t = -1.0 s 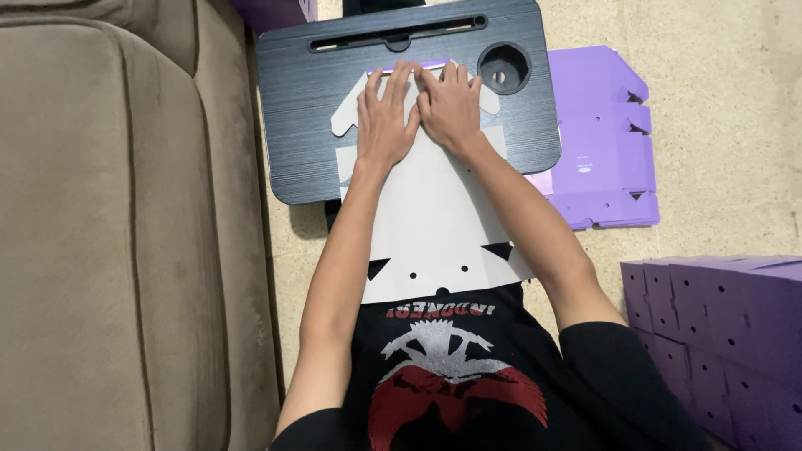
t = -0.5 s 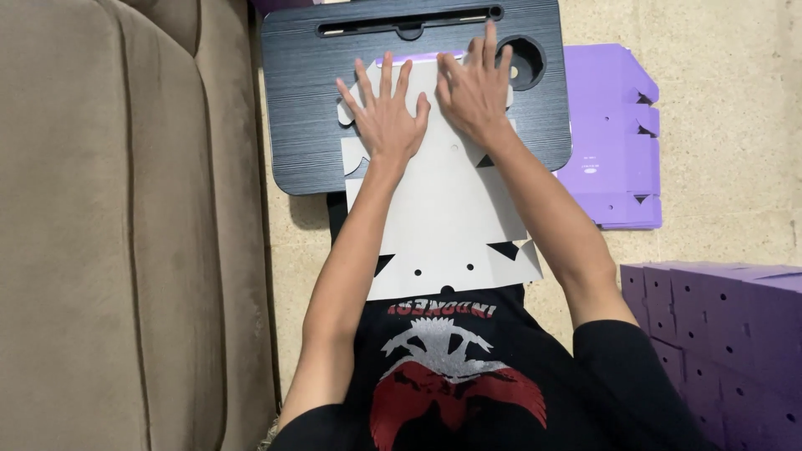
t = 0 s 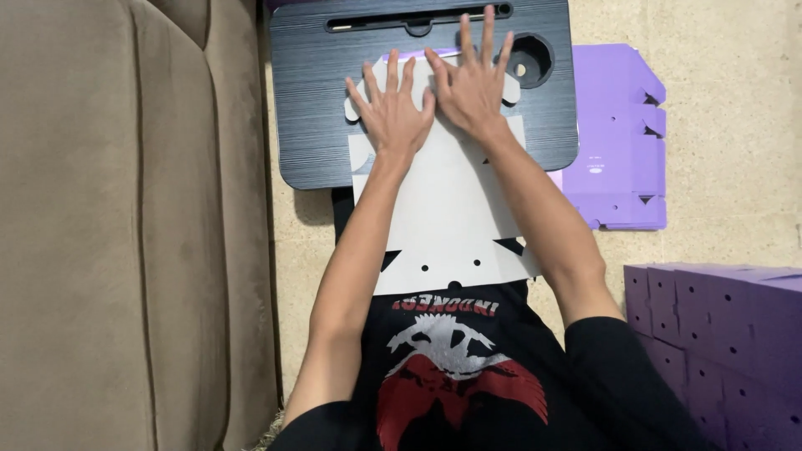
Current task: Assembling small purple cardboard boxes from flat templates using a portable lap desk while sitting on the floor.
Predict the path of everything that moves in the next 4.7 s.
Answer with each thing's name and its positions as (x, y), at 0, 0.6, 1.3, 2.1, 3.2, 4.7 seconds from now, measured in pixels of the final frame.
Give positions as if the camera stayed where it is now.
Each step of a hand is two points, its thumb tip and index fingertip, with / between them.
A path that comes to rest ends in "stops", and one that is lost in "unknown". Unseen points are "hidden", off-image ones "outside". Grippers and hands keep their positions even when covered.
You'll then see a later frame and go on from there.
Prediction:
left hand: (432, 90)/(411, 55) (426, 92)/(405, 56) (426, 89)/(398, 56) (428, 92)/(399, 56) (423, 92)/(399, 56) (448, 107)/(442, 84)
right hand: (430, 59)/(429, 28) (430, 67)/(432, 48) (463, 76)/(450, 54) (448, 58)/(437, 51) (465, 65)/(452, 51) (500, 76)/(499, 75)

